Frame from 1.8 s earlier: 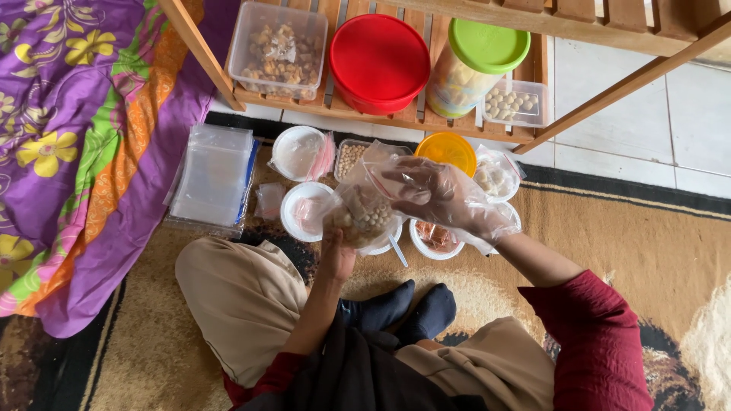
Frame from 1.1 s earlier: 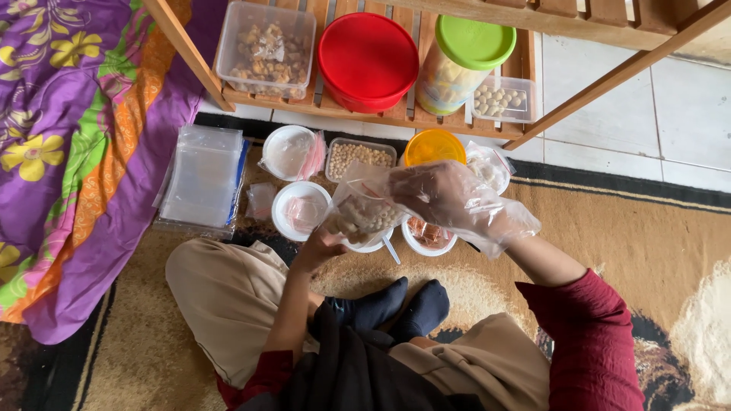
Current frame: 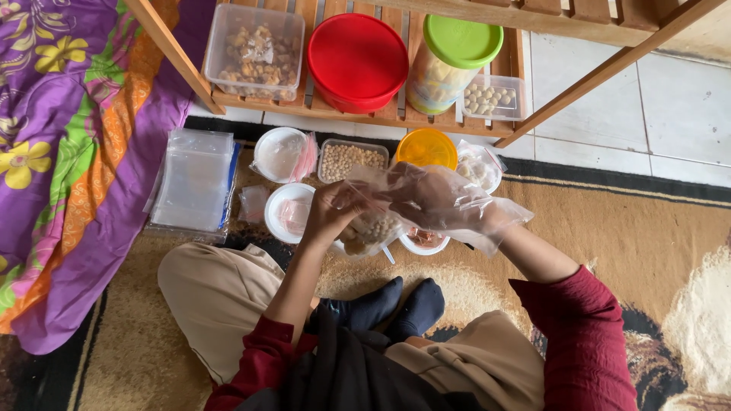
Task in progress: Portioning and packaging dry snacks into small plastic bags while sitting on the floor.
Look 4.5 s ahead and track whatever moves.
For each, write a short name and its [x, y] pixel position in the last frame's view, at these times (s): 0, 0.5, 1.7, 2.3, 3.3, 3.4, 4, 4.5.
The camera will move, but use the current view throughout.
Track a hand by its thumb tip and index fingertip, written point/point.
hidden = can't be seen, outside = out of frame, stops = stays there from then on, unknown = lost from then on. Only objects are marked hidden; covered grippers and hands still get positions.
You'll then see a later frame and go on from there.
clear zip bag filled with snacks: [368, 220] [364, 212] [372, 216] [378, 221] [379, 231] [378, 228] [355, 211] [314, 203]
left hand: [375, 201]/[369, 200] [360, 186]/[355, 186] [353, 199]/[356, 188] [338, 199]/[359, 179] [387, 210]/[389, 206] [379, 202]/[383, 200] [333, 190]/[339, 185] [297, 196]/[303, 189]
right hand: [390, 208]/[387, 213] [395, 209]/[392, 200] [395, 190]/[397, 168] [392, 205]/[385, 183] [392, 219]/[379, 214] [389, 213]/[387, 213] [378, 191]/[377, 153] [344, 179]/[345, 179]

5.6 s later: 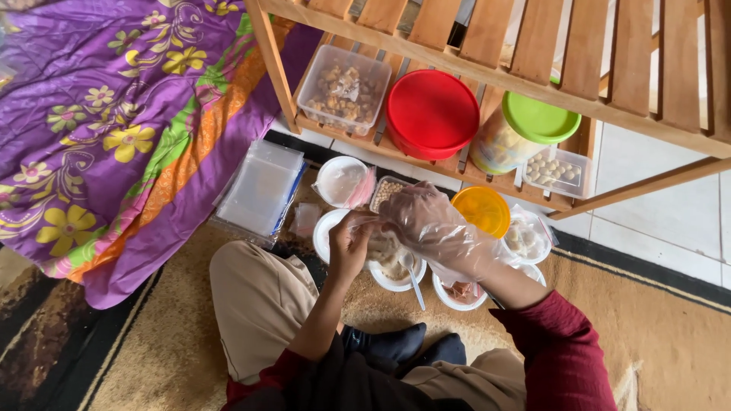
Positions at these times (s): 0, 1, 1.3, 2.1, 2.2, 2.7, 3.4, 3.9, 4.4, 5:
clear zip bag filled with snacks: [382, 240] [381, 237] [387, 236] [402, 241] [403, 238] [396, 226] [407, 236] [399, 219] [410, 240] [401, 225]
left hand: [375, 219]/[378, 221] [376, 221]/[372, 221] [384, 217]/[383, 215] [395, 216]/[397, 221] [390, 214]/[394, 220] [383, 207]/[384, 213] [405, 211]/[404, 216] [387, 211]/[386, 216] [410, 224]/[406, 228] [392, 219]/[382, 225]
right hand: [381, 226]/[389, 221] [380, 216]/[395, 218] [392, 216]/[397, 215] [407, 215]/[403, 212] [410, 217]/[405, 213] [426, 220]/[416, 216] [408, 212]/[409, 210] [418, 214]/[420, 210] [408, 225]/[412, 221] [425, 220]/[431, 222]

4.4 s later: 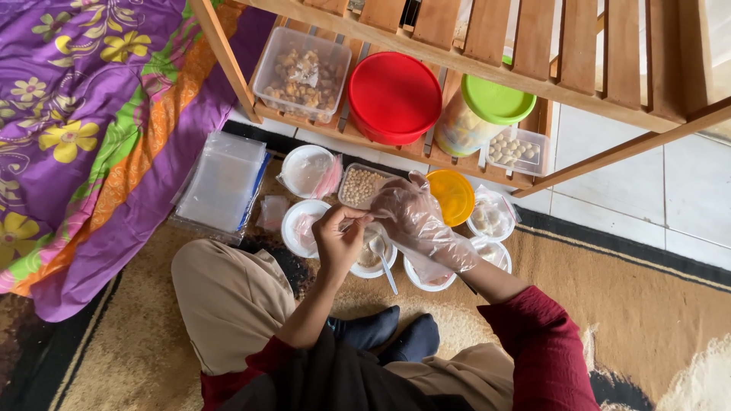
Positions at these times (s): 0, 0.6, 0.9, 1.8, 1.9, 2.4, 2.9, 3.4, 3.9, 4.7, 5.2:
clear zip bag filled with snacks: [375, 232] [364, 218] [364, 213] [368, 170] [331, 142] outside outside outside hidden hidden hidden
left hand: [373, 216]/[368, 220] [353, 214]/[343, 219] [337, 196]/[329, 203] [400, 186]/[331, 181] [376, 143]/[288, 134] outside outside outside outside [316, 242]/[326, 222] [319, 230]/[319, 232]
right hand: [373, 216]/[376, 212] [388, 210]/[394, 212] [402, 213]/[401, 205] [424, 193]/[423, 155] [431, 173]/[445, 115] [461, 154]/[474, 129] [454, 153]/[463, 136] [452, 158]/[459, 143] [458, 174]/[467, 166] [400, 290]/[394, 274] [364, 277]/[363, 266]

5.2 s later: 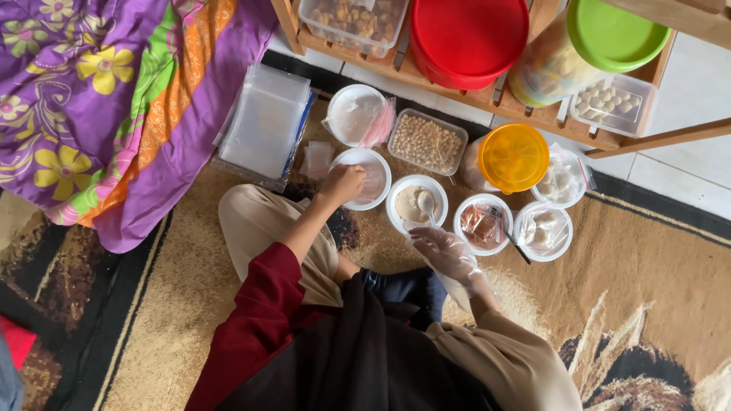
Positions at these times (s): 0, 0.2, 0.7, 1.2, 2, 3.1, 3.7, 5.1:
small clear empty zip bag: [365, 180] [365, 181] [353, 160] [359, 176] [402, 205] [417, 216] [419, 214] [425, 214]
left hand: [361, 183]/[360, 184] [360, 177]/[359, 179] [349, 166]/[341, 160] [353, 182]/[350, 178] [394, 206]/[389, 205] [407, 203]/[406, 198] [420, 216]/[419, 212] [420, 230]/[410, 188]
right hand: [412, 245]/[411, 231] [411, 235]/[409, 224] [404, 234]/[401, 226] [396, 234]/[393, 225] [418, 208]/[420, 198] [427, 221]/[431, 208] [415, 217]/[418, 210] [437, 220]/[435, 218]

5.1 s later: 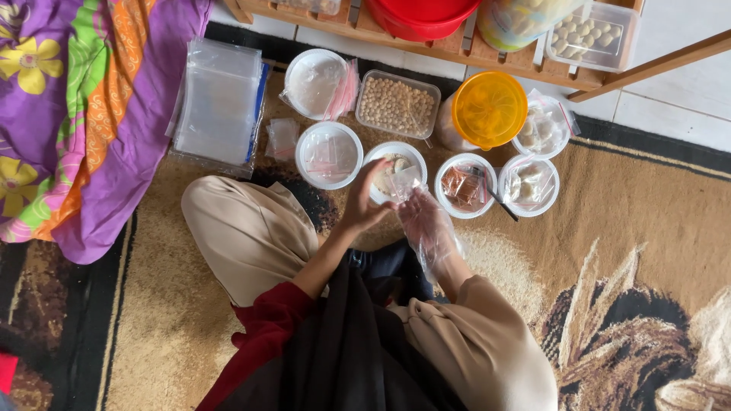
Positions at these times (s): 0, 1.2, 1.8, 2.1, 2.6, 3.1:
small clear empty zip bag: [402, 184] [328, 161] [339, 160] [363, 166] [383, 149] [398, 147]
left hand: [399, 201]/[384, 157] [312, 154]/[310, 151] [343, 164]/[335, 144] [376, 187]/[370, 149] [395, 170]/[384, 135] [404, 162]/[396, 137]
right hand: [415, 188]/[413, 186] [337, 159]/[342, 151] [337, 149]/[335, 150] [359, 154]/[357, 155] [399, 135]/[397, 132] [395, 142]/[400, 125]

